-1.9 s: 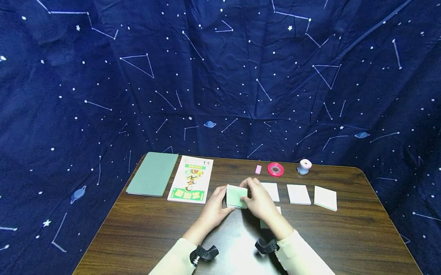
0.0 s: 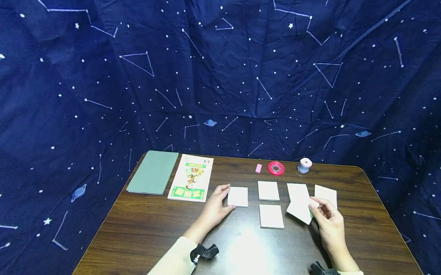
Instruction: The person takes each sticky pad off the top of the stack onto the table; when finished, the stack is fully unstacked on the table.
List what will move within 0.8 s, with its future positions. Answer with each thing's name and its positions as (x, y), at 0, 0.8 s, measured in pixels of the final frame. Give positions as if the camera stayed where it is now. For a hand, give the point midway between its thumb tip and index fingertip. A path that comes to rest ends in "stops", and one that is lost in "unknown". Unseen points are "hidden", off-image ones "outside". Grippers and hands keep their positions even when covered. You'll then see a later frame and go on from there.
light green sticky pad: (302, 209) (309, 221)
right hand: (300, 200) (301, 211)

